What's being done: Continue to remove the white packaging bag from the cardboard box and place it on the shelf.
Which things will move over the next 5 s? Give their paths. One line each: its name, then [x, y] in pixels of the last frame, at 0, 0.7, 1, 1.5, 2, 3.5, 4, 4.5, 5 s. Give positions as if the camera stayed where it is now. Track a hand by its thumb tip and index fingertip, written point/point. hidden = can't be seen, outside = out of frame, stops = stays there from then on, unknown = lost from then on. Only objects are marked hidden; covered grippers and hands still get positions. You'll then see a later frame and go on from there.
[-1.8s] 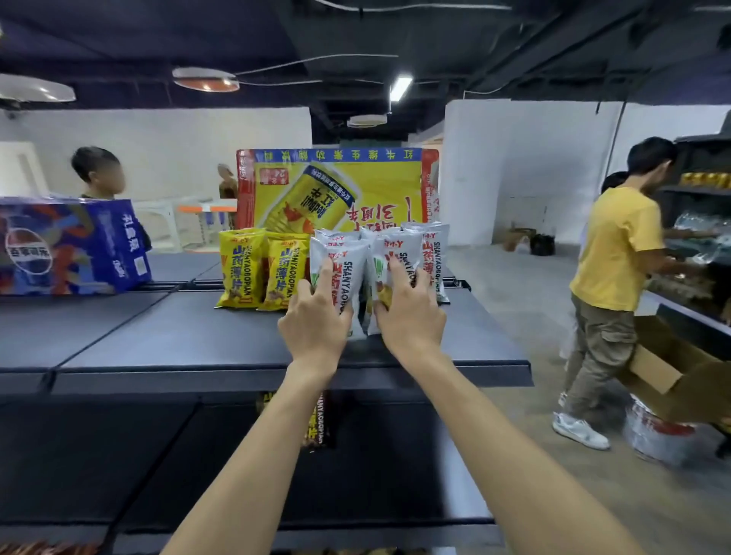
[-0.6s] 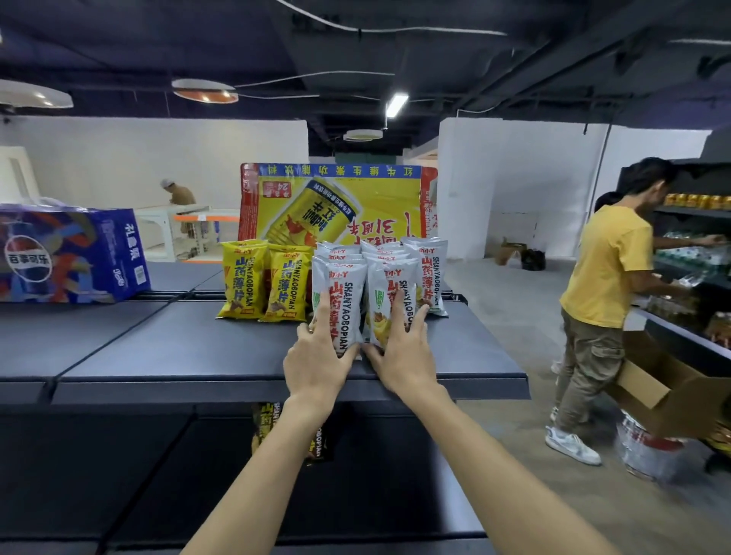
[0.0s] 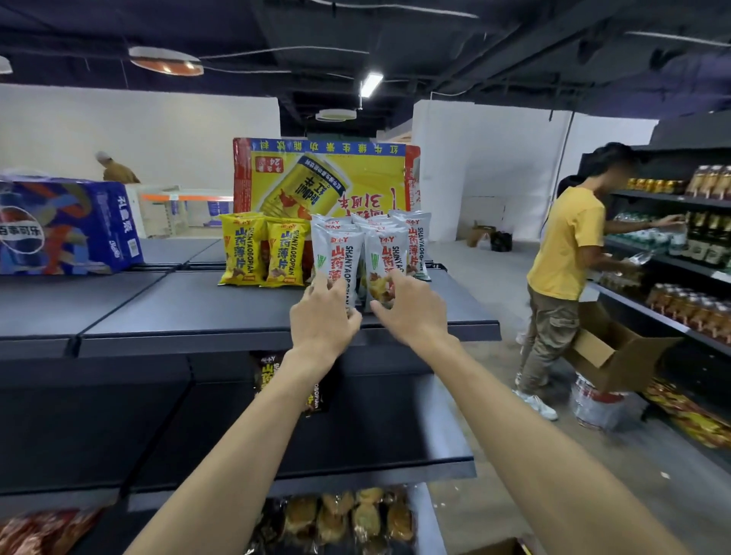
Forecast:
white snack bag: hidden outside outside outside outside outside outside [440, 504] [441, 326]
white snack bag: hidden outside outside outside outside outside outside [487, 502] [495, 327]
left hand: [354, 306]/[341, 292] [440, 472]/[428, 462] [494, 535]/[481, 525] outside outside outside outside/[463, 529] [458, 524]/[427, 465] [457, 348]/[429, 294]
right hand: [374, 300]/[389, 285] [464, 467]/[468, 470] [518, 534]/[521, 537] outside outside outside outside/[511, 536] [467, 537]/[485, 477] [465, 357]/[493, 305]

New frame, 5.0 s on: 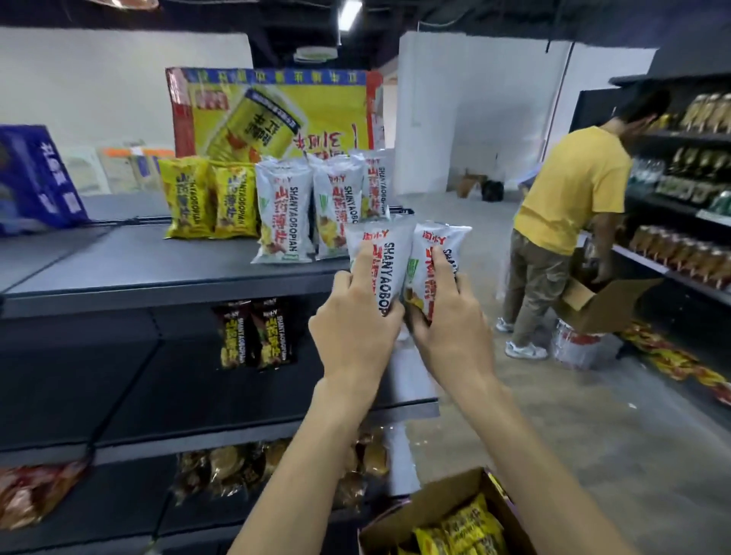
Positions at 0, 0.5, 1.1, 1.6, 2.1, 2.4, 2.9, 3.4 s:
white snack bag: [380, 270] [404, 178] [377, 187] [377, 189] [376, 165] stops
white snack bag: [435, 268] [466, 178] [458, 199] [449, 199] [413, 184] [380, 197] [380, 195] [400, 198]
left hand: [396, 292]/[364, 235] [413, 197]/[415, 149] [391, 216]/[384, 173] [389, 221]/[383, 174] [381, 209]/[382, 196] [346, 220]/[348, 206] [353, 231]/[355, 215] [428, 250]/[423, 233]
right hand: [407, 301]/[436, 244] [455, 200]/[467, 154] [448, 214]/[457, 179] [436, 217]/[447, 177] [400, 204]/[415, 163] [366, 221]/[383, 180] [371, 230]/[390, 182] [461, 242]/[465, 208]

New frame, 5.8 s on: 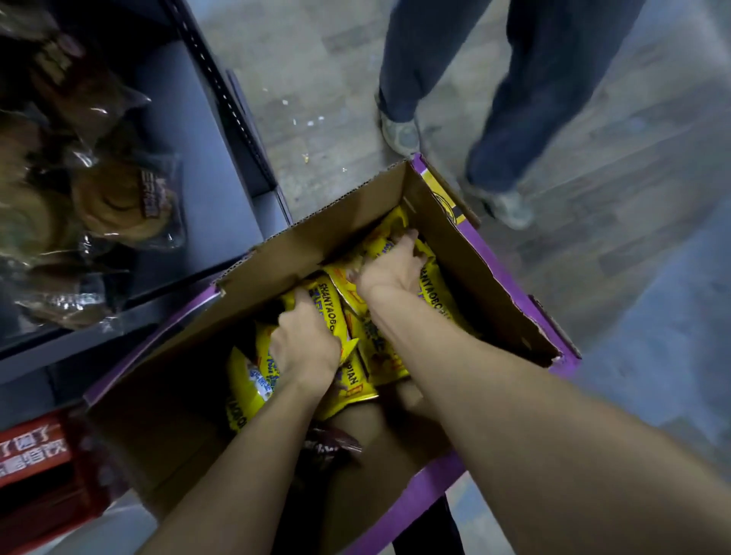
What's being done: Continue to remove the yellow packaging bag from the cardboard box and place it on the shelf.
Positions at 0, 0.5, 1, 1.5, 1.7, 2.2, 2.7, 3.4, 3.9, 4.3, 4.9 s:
yellow snack bag: [322, 320] [310, 352] [313, 348] [263, 447] outside hidden hidden hidden hidden hidden hidden
yellow snack bag: [371, 261] [373, 312] [371, 315] [358, 357] [345, 443] hidden hidden hidden hidden hidden hidden
left hand: [324, 334]/[308, 305] [298, 383]/[290, 314] [322, 368]/[299, 315] [302, 480]/[238, 355] unknown
right hand: [371, 260]/[410, 229] [367, 350]/[374, 298] [380, 348]/[372, 303] [318, 414]/[351, 311] outside/[326, 362] unknown

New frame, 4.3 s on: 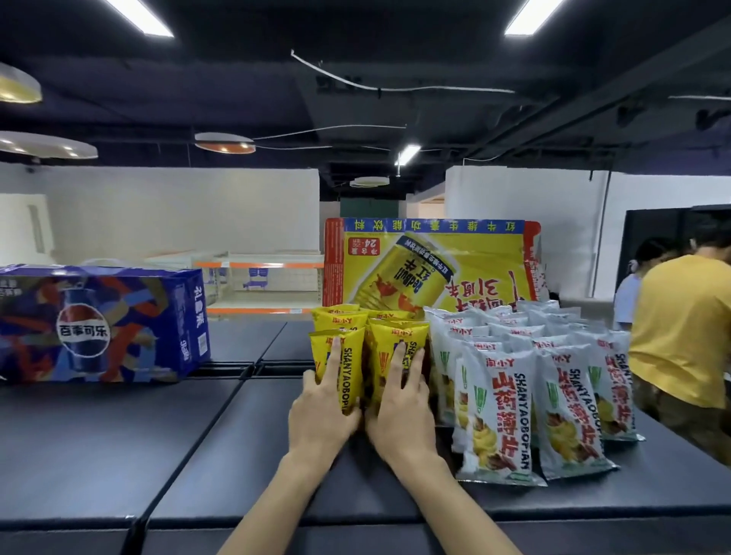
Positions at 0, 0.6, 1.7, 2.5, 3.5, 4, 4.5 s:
left hand: [360, 396]/[331, 335] [364, 414]/[345, 356] [359, 430]/[345, 402] outside outside outside outside
right hand: [369, 395]/[410, 342] [381, 411]/[405, 344] [406, 432]/[411, 359] outside outside outside outside

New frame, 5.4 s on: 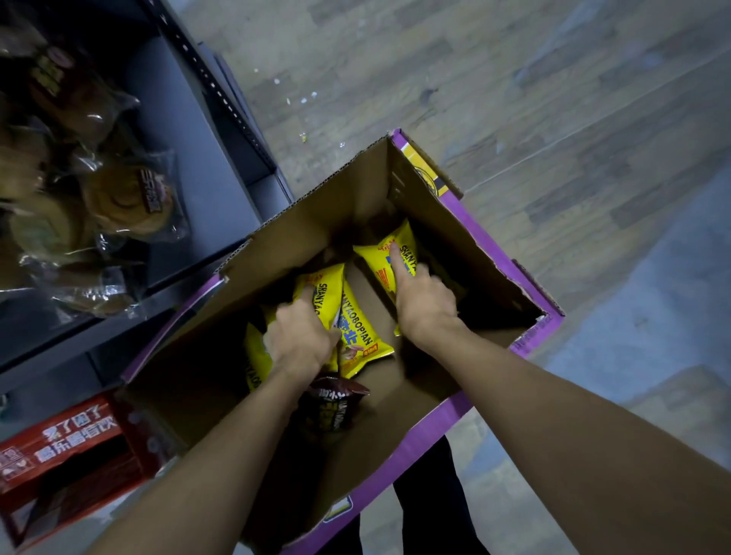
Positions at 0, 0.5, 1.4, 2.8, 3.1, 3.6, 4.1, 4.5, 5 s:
yellow snack bag: [321, 307] [266, 346] hidden hidden hidden hidden hidden hidden hidden
yellow snack bag: [393, 269] [364, 300] hidden hidden hidden hidden hidden hidden hidden
left hand: [341, 327]/[313, 289] [305, 367]/[261, 292] unknown
right hand: [409, 295]/[398, 236] [356, 343]/[379, 254] unknown

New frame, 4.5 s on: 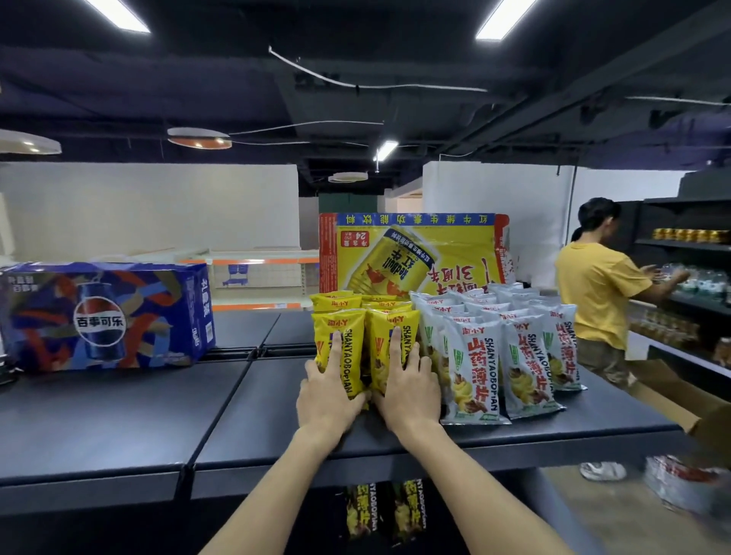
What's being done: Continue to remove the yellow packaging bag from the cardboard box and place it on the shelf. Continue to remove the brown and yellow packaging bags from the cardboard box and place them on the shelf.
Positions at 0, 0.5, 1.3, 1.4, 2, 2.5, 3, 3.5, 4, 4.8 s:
left hand: [370, 388]/[333, 330] [370, 415]/[356, 362] outside outside outside outside outside outside outside outside
right hand: [370, 385]/[404, 325] [394, 404]/[404, 365] outside outside outside outside outside outside outside outside

